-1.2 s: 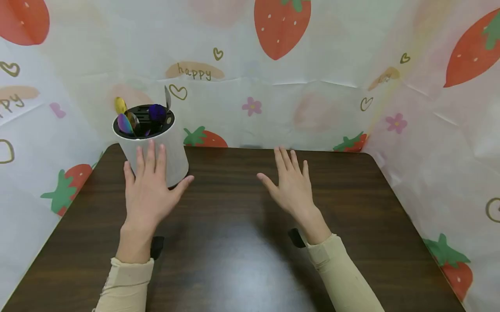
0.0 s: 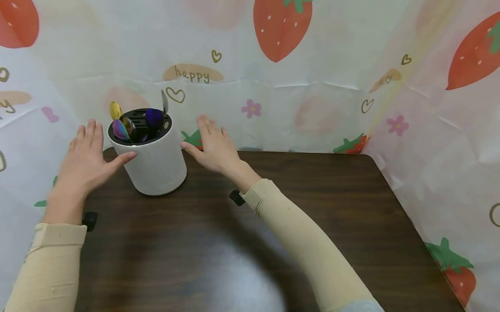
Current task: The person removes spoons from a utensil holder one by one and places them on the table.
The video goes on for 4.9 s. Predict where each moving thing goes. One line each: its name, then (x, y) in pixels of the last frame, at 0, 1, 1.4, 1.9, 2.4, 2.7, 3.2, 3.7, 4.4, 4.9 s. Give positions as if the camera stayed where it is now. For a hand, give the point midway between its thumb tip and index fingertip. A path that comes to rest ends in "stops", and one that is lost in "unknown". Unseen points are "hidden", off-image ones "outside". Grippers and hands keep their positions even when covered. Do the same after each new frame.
white utensil holder with black top: (149, 153) (149, 153) (156, 155) (180, 158) (210, 164) (220, 169) (234, 178) stops
silver spoon with patterned handle: (165, 104) (165, 104) (174, 106) (201, 110) (236, 119) (249, 124) (266, 132) stops
dark purple spoon: (154, 118) (154, 118) (162, 120) (189, 124) (224, 132) (236, 137) (254, 147) (238, 162) stops
iridescent spoon with ornate handle: (121, 130) (121, 130) (130, 132) (157, 137) (193, 143) (205, 148) (221, 158) stops
right hand: (191, 132) (169, 133) (177, 134) (200, 140) (231, 147) (242, 151) (257, 160) (258, 159) (270, 127) (264, 122)

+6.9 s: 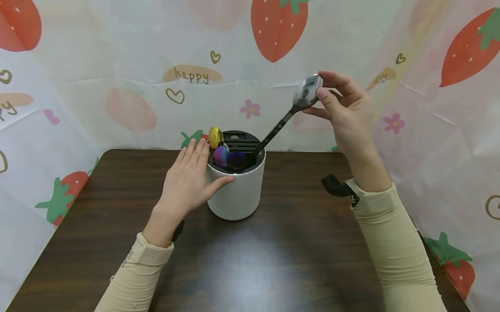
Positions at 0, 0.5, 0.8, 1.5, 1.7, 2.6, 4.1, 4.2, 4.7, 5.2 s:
silver spoon with patterned handle: (288, 116) (307, 127) (295, 154) (280, 188) (277, 189) (268, 195) (267, 199) stops
right hand: (309, 88) (323, 100) (303, 123) (282, 154) (279, 157) (268, 164) (271, 164) (271, 161) (269, 145) (247, 154)

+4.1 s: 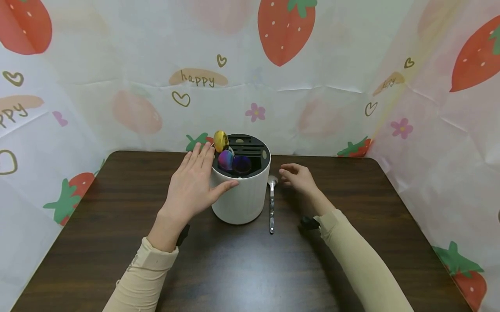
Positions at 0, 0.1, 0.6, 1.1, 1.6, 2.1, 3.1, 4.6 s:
dark purple spoon: (241, 164) (241, 164) (241, 164) (241, 164) (241, 164) (241, 163) (260, 152) (309, 175)
right hand: (276, 167) (276, 164) (275, 149) (252, 158) (242, 161) (242, 162) (267, 149) (316, 160)

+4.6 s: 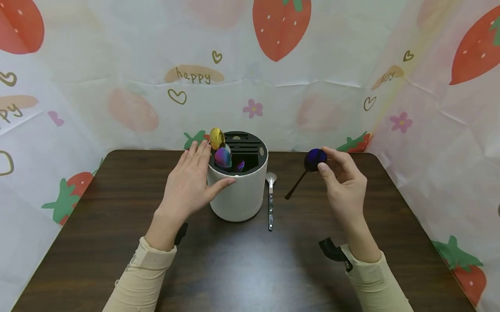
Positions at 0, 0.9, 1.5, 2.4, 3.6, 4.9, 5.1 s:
dark purple spoon: (306, 172) (294, 189) (287, 195) (283, 198) (284, 181) stops
right hand: (313, 157) (297, 160) (287, 163) (281, 169) (284, 160) (225, 155) (224, 155)

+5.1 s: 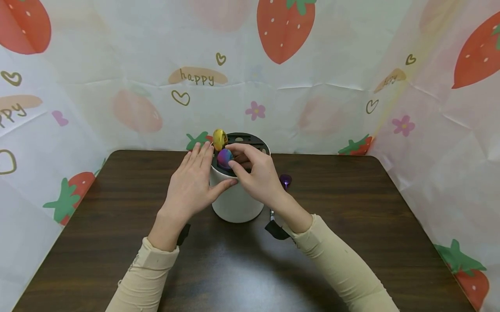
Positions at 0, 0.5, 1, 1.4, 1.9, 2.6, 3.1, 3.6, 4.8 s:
iridescent spoon with ornate handle: (225, 159) (225, 158) (227, 156) (233, 149) (245, 144) (266, 143) (305, 137) (338, 143) (316, 192)
right hand: (227, 156) (228, 154) (231, 151) (242, 144) (260, 137) (282, 127) (313, 124) (341, 130) (313, 164)

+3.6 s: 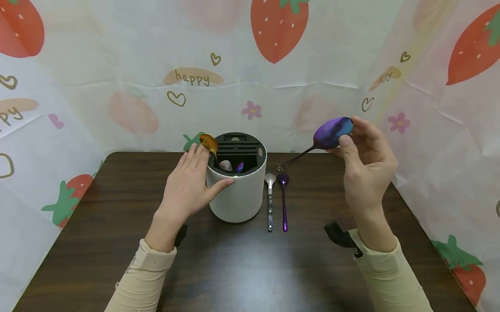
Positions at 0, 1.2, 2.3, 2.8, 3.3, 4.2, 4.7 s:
iridescent spoon with ornate handle: (316, 146) hidden (291, 196) (294, 203) stops
right hand: (334, 129) (309, 162) (295, 170) (296, 173) (301, 166) (261, 151) (231, 162)

